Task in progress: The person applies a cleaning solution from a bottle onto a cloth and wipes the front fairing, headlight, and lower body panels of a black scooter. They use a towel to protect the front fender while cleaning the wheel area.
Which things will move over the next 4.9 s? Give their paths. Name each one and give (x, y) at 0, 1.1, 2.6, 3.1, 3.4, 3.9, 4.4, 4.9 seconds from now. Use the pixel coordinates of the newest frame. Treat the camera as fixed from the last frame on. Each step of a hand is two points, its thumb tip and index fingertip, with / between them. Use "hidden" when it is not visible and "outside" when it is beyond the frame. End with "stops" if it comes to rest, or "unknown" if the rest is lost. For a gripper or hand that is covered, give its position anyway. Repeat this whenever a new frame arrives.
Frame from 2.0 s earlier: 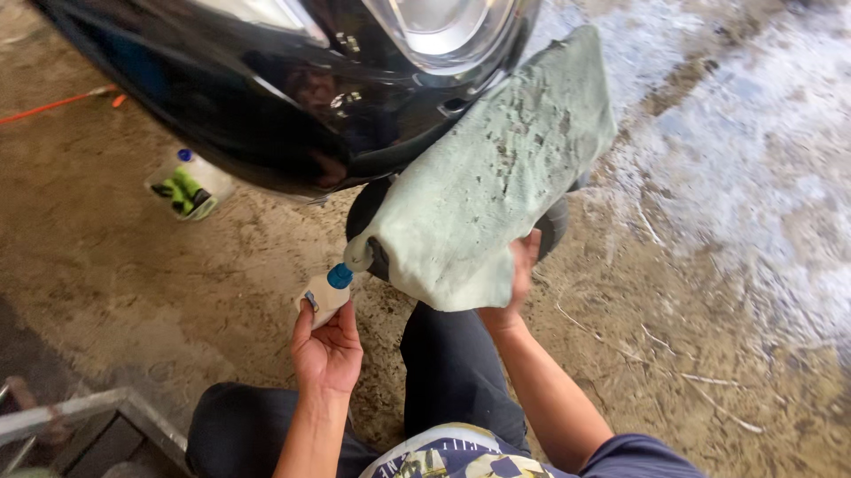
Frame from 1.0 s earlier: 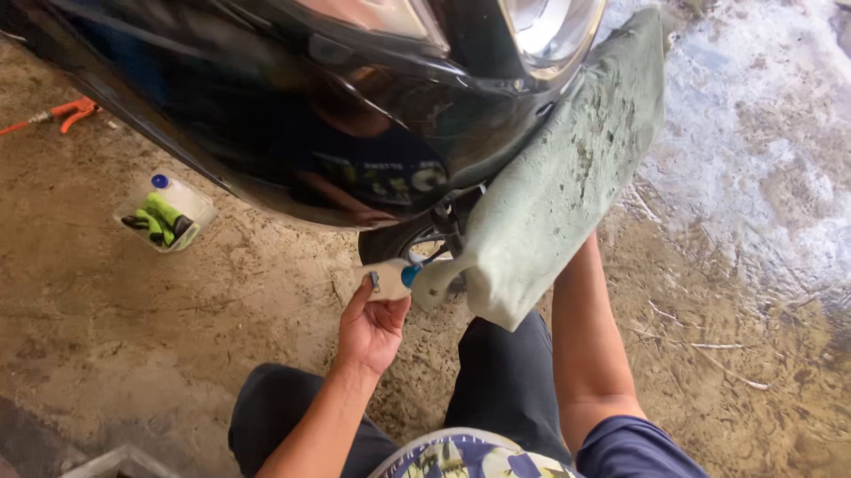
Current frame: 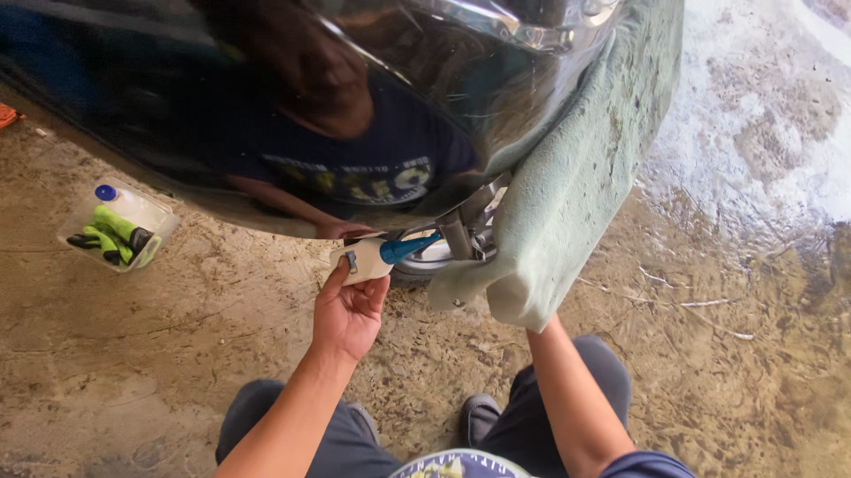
left hand: (343, 259)/(360, 252) (350, 258)/(367, 251) (426, 270)/(444, 257) (433, 263)/(449, 254) (428, 265)/(445, 252) (419, 265)/(437, 254) (417, 276)/(436, 258) (429, 267)/(447, 253)
right hand: (495, 230)/(506, 200) (433, 244)/(455, 221) (499, 207)/(484, 202) (478, 236)/(501, 199) (496, 239)/(494, 232) (501, 220)/(506, 213) (497, 223)/(492, 211) (492, 228)/(486, 216)

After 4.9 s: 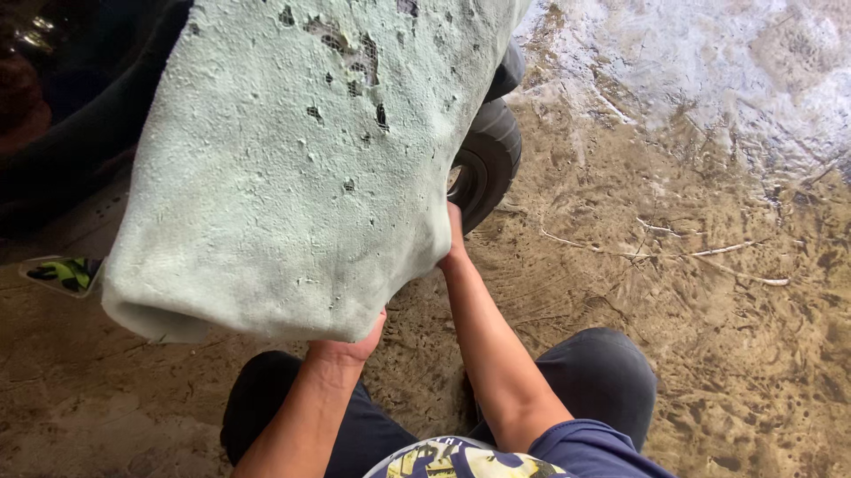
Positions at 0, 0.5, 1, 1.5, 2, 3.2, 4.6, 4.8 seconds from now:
white squeeze bottle with blue nozzle: hidden hidden hidden hidden hidden (269, 296) (174, 339) (192, 333)
brown wiping cloth: hidden hidden hidden (447, 189) hidden hidden (354, 238) (351, 228)
left hand: (318, 264)/(344, 244) (299, 264)/(329, 241) (291, 282)/(310, 267) (290, 273)/(325, 245) (289, 273)/(324, 251) (226, 293)/(248, 277) (134, 347)/(158, 322) (152, 342)/(173, 319)
right hand: (420, 205)/(416, 192) (422, 221)/(409, 212) (412, 217)/(401, 209) (445, 202)/(449, 194) (403, 208)/(406, 184) (369, 184)/(363, 167) (349, 231)/(329, 230) (328, 234)/(330, 219)

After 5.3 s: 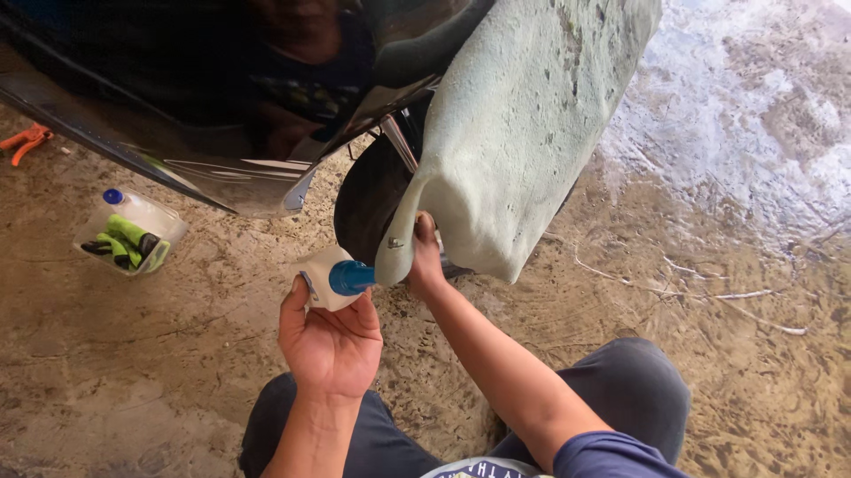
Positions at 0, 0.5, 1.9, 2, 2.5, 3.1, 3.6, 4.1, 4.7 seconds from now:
white squeeze bottle with blue nozzle: (332, 279) (337, 270) (386, 258) (385, 262) (397, 251) (392, 247) (389, 253) stops
left hand: (299, 280)/(321, 261) (303, 276)/(326, 257) (352, 258)/(371, 241) (349, 257)/(370, 239) (367, 259)/(386, 240) (370, 248)/(394, 228) (363, 248)/(388, 230) (358, 257)/(377, 237) (376, 252)/(392, 243)
right hand: (407, 221)/(404, 216) (412, 234)/(404, 234) (482, 266)/(476, 257) (498, 259)/(496, 252) (495, 242)/(497, 233) (506, 195)/(511, 182) (468, 179)/(455, 166) (505, 170)/(487, 155) (651, 178)/(634, 161)

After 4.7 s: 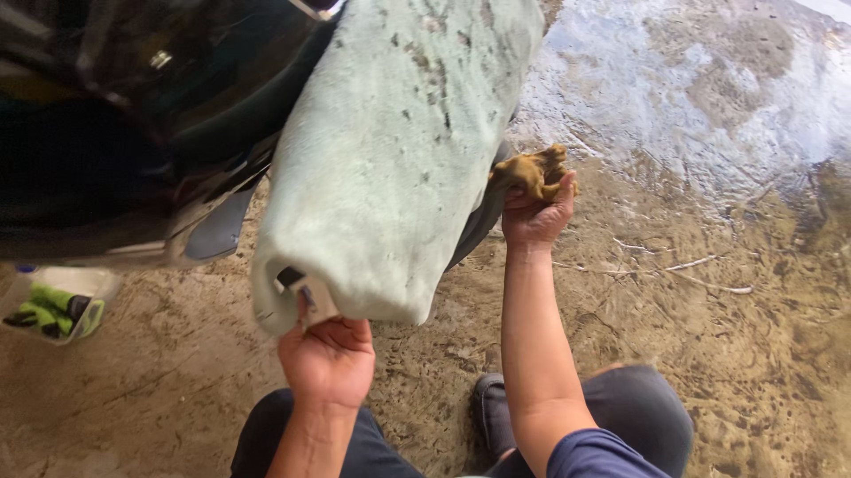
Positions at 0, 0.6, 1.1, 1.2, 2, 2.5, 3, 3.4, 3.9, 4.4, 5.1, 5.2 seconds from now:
white squeeze bottle with blue nozzle: (314, 299) (428, 301) (529, 302) (516, 337) outside outside outside outside outside outside outside outside
brown wiping cloth: (535, 173) (518, 174) (504, 175) (496, 208) (430, 336) (513, 297) (244, 223) (183, 212) (255, 246) (385, 322) (299, 351) (305, 348)
left hand: (298, 299)/(312, 288) (397, 289)/(417, 277) (498, 305)/(510, 291) (485, 343)/(495, 322) outside outside outside outside outside outside outside outside
right hand: (568, 179)/(551, 164) (489, 99)/(480, 94) (490, 195)/(486, 176) (494, 223)/(492, 201) (426, 371)/(419, 333) (482, 317)/(481, 275) (219, 411)/(85, 424) (150, 365)/(25, 376) (251, 473)/(166, 353) (349, 407)/(266, 404) outside/(199, 431) outside/(189, 417)

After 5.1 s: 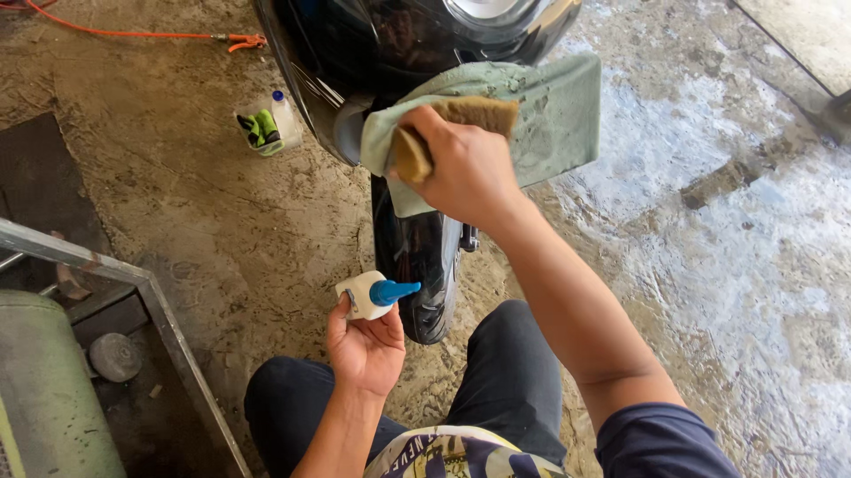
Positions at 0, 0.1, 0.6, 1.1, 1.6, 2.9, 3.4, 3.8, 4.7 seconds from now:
white squeeze bottle with blue nozzle: (371, 295) (367, 295) (371, 293) (375, 286) (343, 285) (328, 289) (323, 292) (323, 296) (340, 295)
brown wiping cloth: (452, 126) (456, 124) (439, 87) (442, 91) (518, 236) (429, 283) (420, 261) (412, 239) (430, 254)
left hand: (343, 295)/(360, 281) (340, 294)/(359, 280) (344, 294)/(361, 281) (349, 289)/(367, 278) (319, 294)/(322, 276) (301, 300)/(317, 282) (293, 302)/(312, 283) (295, 306)/(314, 286) (313, 303)/(333, 284)
right hand: (399, 164)/(409, 126) (400, 151)/(413, 118) (398, 114)/(396, 87) (383, 116)/(394, 85) (542, 245)/(534, 223) (420, 303)/(423, 265) (407, 284)/(384, 251) (423, 224)/(408, 194) (427, 272)/(421, 244)

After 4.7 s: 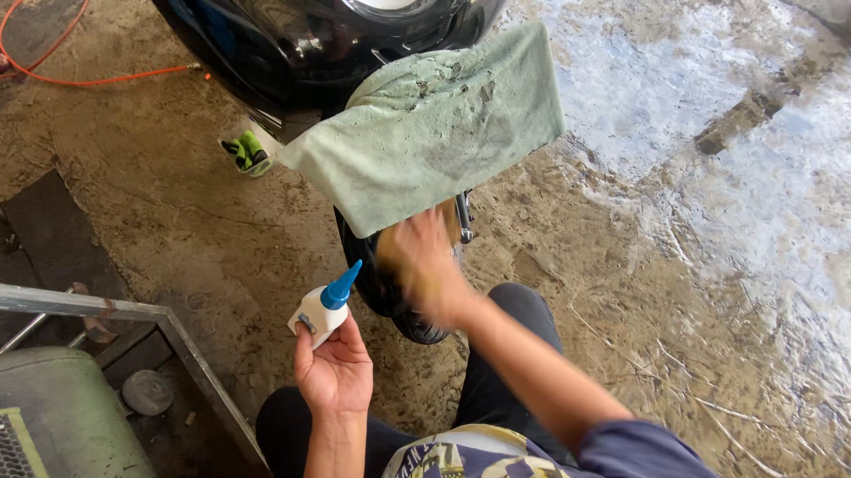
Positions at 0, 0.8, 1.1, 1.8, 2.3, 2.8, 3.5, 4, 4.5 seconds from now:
white squeeze bottle with blue nozzle: (323, 311) (310, 308) (305, 312) (306, 305) (308, 243) (156, 145) (154, 133) (211, 138) (207, 142)
brown wiping cloth: (415, 252) hidden hidden (419, 289) (698, 92) outside outside outside outside
left hand: (295, 323)/(314, 301) (283, 324)/(299, 301) (277, 328)/(294, 305) (278, 319)/(296, 294) (274, 269)/(292, 239) (111, 183)/(140, 143) (115, 162)/(138, 130) (165, 159)/(190, 124) (168, 163)/(190, 126)
right hand: (414, 271)/(403, 244) (364, 210)/(353, 177) (355, 177)/(334, 145) (424, 334)/(391, 312) (655, 149)/(701, 123) (341, 78)/(316, 27) outside (432, 20)/outside (425, 30)/outside

